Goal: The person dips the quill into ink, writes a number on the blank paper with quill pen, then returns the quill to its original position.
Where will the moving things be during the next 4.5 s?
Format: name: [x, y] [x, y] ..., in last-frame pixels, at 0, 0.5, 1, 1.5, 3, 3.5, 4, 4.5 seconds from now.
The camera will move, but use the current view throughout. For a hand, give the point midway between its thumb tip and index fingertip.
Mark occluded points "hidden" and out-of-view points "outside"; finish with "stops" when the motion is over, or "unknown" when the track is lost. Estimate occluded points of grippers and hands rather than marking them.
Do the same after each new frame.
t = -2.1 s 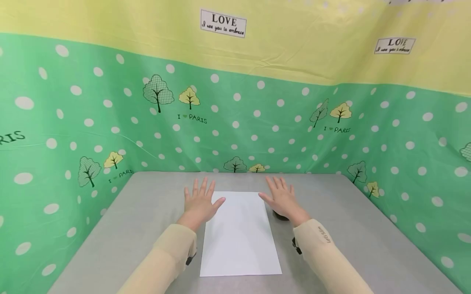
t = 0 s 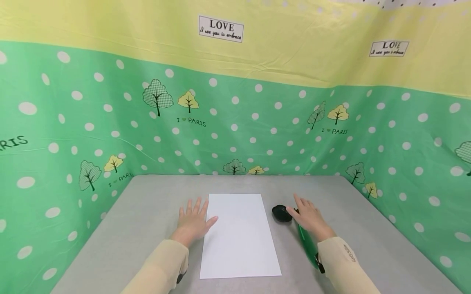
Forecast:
green quill pen: [304, 235] [304, 235] [304, 235] [305, 237] [300, 232] [296, 226] [296, 211] [310, 198]
left hand: [208, 210] [210, 222] [218, 239] [221, 246] unknown
right hand: [290, 203] [293, 208] [296, 217] [296, 226] [292, 219] [293, 214] [293, 209] [292, 205]

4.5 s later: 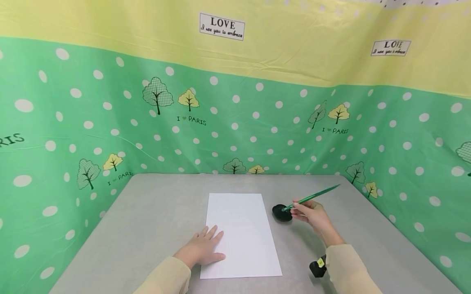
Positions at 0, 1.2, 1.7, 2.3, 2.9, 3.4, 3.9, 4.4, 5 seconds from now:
green quill pen: [311, 198] [309, 205] [306, 196] [295, 186] [285, 182] [280, 182] [272, 184] [266, 187] [261, 191]
right hand: [293, 205] [294, 214] [293, 203] [281, 193] [272, 189] [266, 188] [259, 191] [254, 194] [249, 199]

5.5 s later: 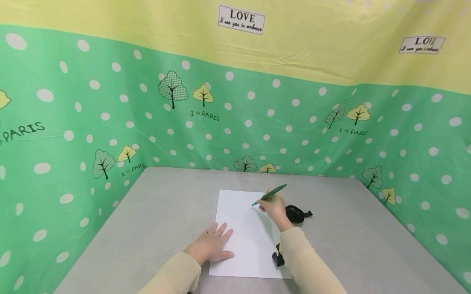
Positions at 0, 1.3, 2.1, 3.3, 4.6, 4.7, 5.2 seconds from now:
green quill pen: [269, 194] [267, 198] [267, 198] [266, 200] [265, 203] stops
right hand: [259, 202] [257, 205] [257, 206] [256, 209] [254, 213] stops

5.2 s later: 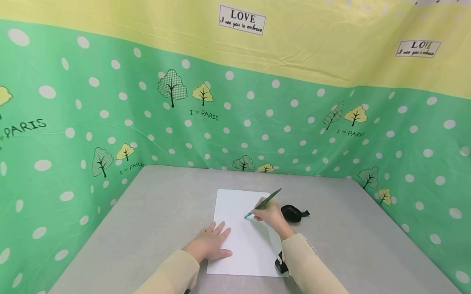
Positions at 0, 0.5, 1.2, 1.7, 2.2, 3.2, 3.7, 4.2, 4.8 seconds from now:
green quill pen: [263, 203] [264, 204] [264, 206] [265, 207] [266, 209] [269, 213] [271, 215] [272, 216] [275, 219]
right hand: [253, 213] [253, 215] [254, 217] [254, 218] [255, 220] [257, 224] [258, 227] [260, 229] [263, 231]

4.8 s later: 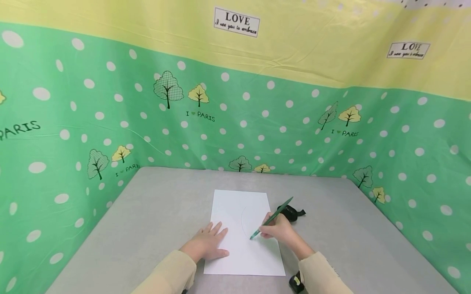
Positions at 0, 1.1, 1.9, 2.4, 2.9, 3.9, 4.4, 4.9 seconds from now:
green quill pen: [272, 218] [279, 219] [282, 219] [284, 218] [285, 218] [288, 216] stops
right hand: [259, 230] [266, 232] [270, 231] [271, 231] [273, 230] [275, 227] stops

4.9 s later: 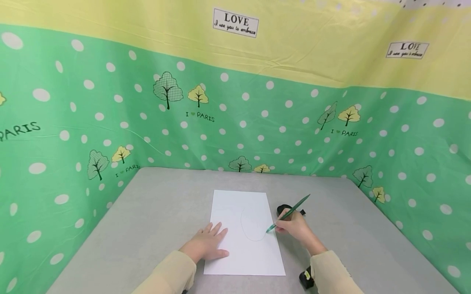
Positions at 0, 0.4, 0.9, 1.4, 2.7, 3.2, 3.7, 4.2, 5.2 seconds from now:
green quill pen: [288, 213] [288, 211] [288, 210] [287, 208] [285, 205] [284, 204] [283, 203] [281, 201] [278, 200]
right hand: [276, 224] [276, 222] [276, 220] [276, 219] [274, 215] [273, 214] [272, 213] [271, 212] [267, 210]

